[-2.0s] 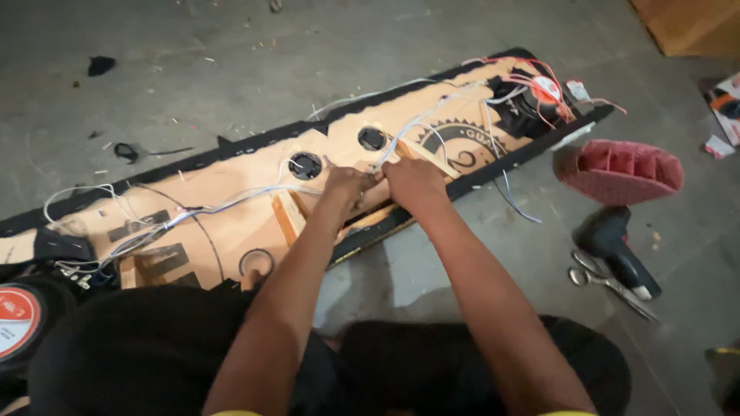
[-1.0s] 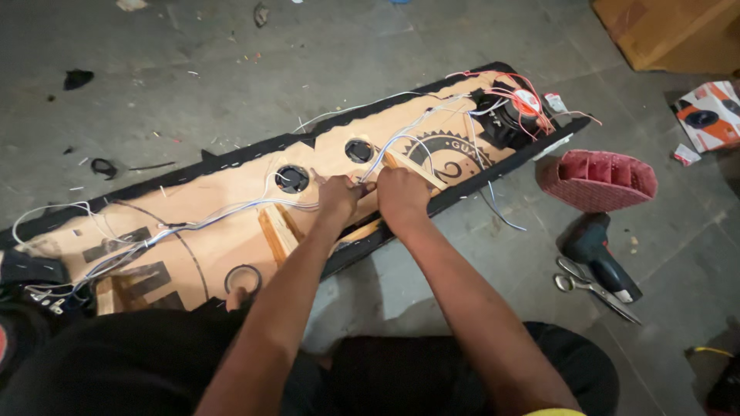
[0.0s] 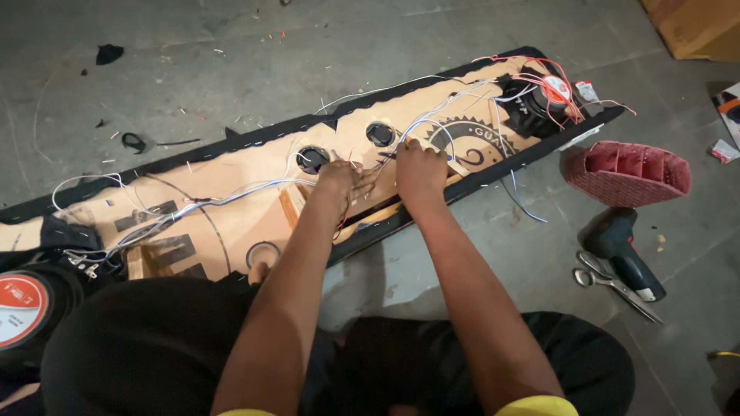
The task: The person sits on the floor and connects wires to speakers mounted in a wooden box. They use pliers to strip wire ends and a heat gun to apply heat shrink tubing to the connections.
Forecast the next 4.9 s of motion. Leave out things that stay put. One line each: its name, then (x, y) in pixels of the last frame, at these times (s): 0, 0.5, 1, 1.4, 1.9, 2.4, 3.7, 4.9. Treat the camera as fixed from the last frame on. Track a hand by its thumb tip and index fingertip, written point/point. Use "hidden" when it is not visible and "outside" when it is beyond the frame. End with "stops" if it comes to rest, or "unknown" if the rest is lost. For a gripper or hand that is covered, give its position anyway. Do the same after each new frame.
blue-handled wire stripping pliers: (390, 156) (378, 165) (375, 163) (381, 166) (386, 151) (395, 137) stops
left hand: (361, 172)/(358, 167) (352, 165)/(360, 170) (360, 167)/(366, 169) (370, 172)/(359, 174) (381, 174)/(358, 182) (339, 165)/(347, 164) (361, 166)/(365, 169) (364, 178)/(363, 178)
right hand: (409, 164)/(408, 153) (399, 172)/(392, 160) (397, 170)/(390, 162) (394, 173)/(391, 163) (400, 164)/(410, 145) (395, 157)/(393, 153) (381, 169)/(376, 165) (381, 171)/(373, 169)

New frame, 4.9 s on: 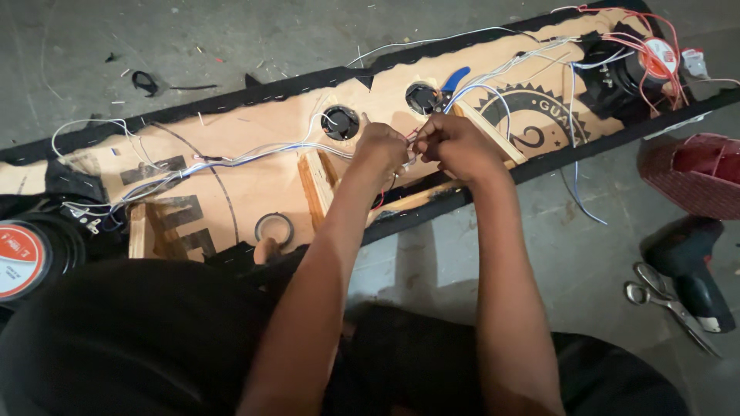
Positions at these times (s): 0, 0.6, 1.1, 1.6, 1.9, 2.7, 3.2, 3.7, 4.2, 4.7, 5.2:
bunch of white, blue and red speaker wires: (412, 141) (402, 150) (408, 149) (406, 146) (417, 141) (414, 145) (417, 149) (431, 147) stops
left hand: (409, 151)/(407, 151) (378, 128)/(368, 124) (401, 150)/(397, 151) (373, 120)/(357, 102) (413, 142)/(408, 139) (404, 130)/(406, 130) (410, 142)/(406, 133) (417, 145)/(423, 150) (424, 140)/(427, 149) (421, 162)/(419, 151) (412, 161)/(416, 149)
right hand: (432, 149)/(422, 144) (427, 166)/(419, 150) (425, 160)/(419, 146) (430, 153)/(431, 150) (423, 143)/(423, 143) (414, 157)/(426, 158) (444, 176)/(442, 169) (445, 167)/(446, 164) (444, 165)/(446, 151) (443, 155)/(454, 137) (444, 164)/(442, 153)

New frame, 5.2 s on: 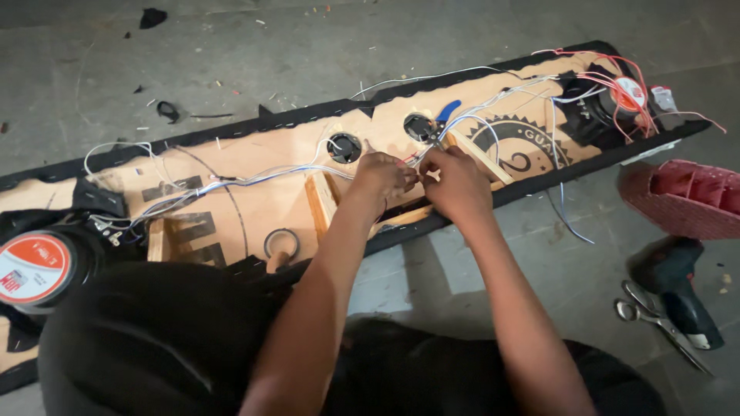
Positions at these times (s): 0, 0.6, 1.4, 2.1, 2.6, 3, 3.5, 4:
bunch of white, blue and red speaker wires: (415, 165) (414, 165) (405, 165) (405, 168) (403, 169) (401, 171) (409, 164) (403, 161)
left hand: (401, 179)/(404, 168) (409, 169)/(405, 166) (392, 159)/(395, 161) (402, 165)/(396, 166) (390, 161)/(393, 159) (398, 165)/(392, 162) (397, 165)/(400, 164) (396, 156)/(393, 154)
right hand: (428, 178)/(426, 168) (421, 175)/(427, 179) (424, 174)/(412, 163) (411, 172)/(415, 172) (414, 180)/(416, 158) (414, 174)/(408, 168) (413, 161)/(415, 177) (411, 163)/(411, 160)

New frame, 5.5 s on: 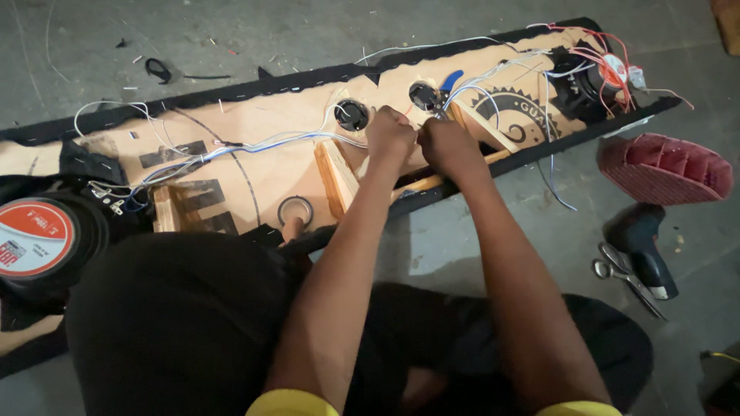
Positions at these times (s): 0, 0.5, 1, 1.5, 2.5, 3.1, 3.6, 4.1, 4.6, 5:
right hand: (425, 141)/(426, 138) (434, 132)/(430, 117) (425, 132)/(425, 140) (435, 134)/(429, 120) (428, 137)/(426, 126) (425, 118)/(427, 138) (425, 134)/(423, 130) (421, 134)/(419, 120) (423, 149)/(414, 141) (425, 139)/(420, 122)

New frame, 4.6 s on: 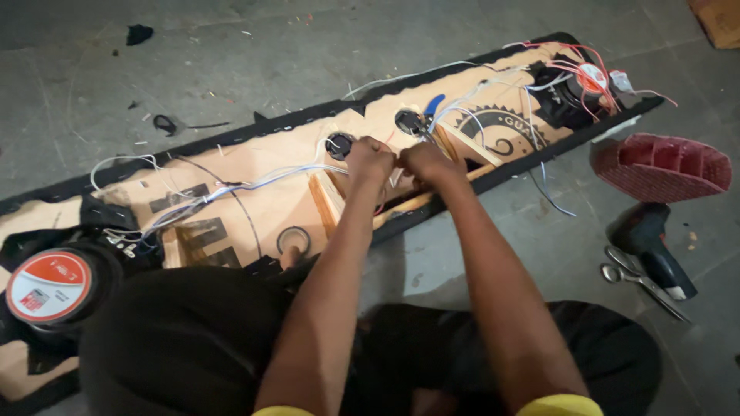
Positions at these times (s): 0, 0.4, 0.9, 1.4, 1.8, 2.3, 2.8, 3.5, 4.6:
right hand: (409, 169)/(401, 163) (407, 160)/(400, 145) (398, 157)/(407, 161) (408, 158)/(401, 144) (402, 157)/(397, 153) (402, 141)/(406, 156) (408, 157)/(400, 150) (409, 145)/(412, 157) (408, 148)/(408, 157)

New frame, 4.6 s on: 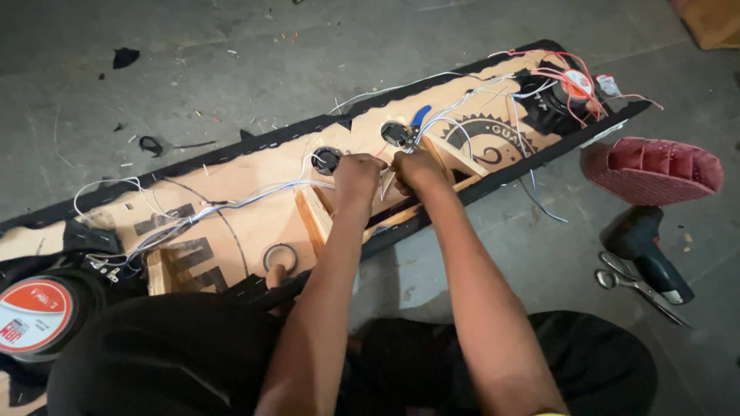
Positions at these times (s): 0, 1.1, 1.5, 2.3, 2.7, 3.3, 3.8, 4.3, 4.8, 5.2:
bunch of white, blue and red speaker wires: (388, 168) (378, 174) (372, 166) (381, 169) (376, 172) (374, 173) (379, 170) stops
left hand: (373, 162)/(379, 164) (362, 159)/(366, 160) (361, 160)/(364, 160) (360, 160)/(367, 160) (355, 161)/(360, 159) (354, 161)/(360, 162) (358, 161)/(363, 161) (358, 161)/(368, 167) (366, 168)/(372, 168) (381, 180)/(375, 172)
right hand: (394, 161)/(395, 170) (388, 152)/(387, 170) (380, 170)/(378, 165) (387, 159)/(386, 169) (383, 166)/(384, 165) (376, 166)/(380, 170) (388, 144)/(384, 162) (384, 167)/(377, 169) (389, 169)/(385, 167) (389, 160)/(386, 167)

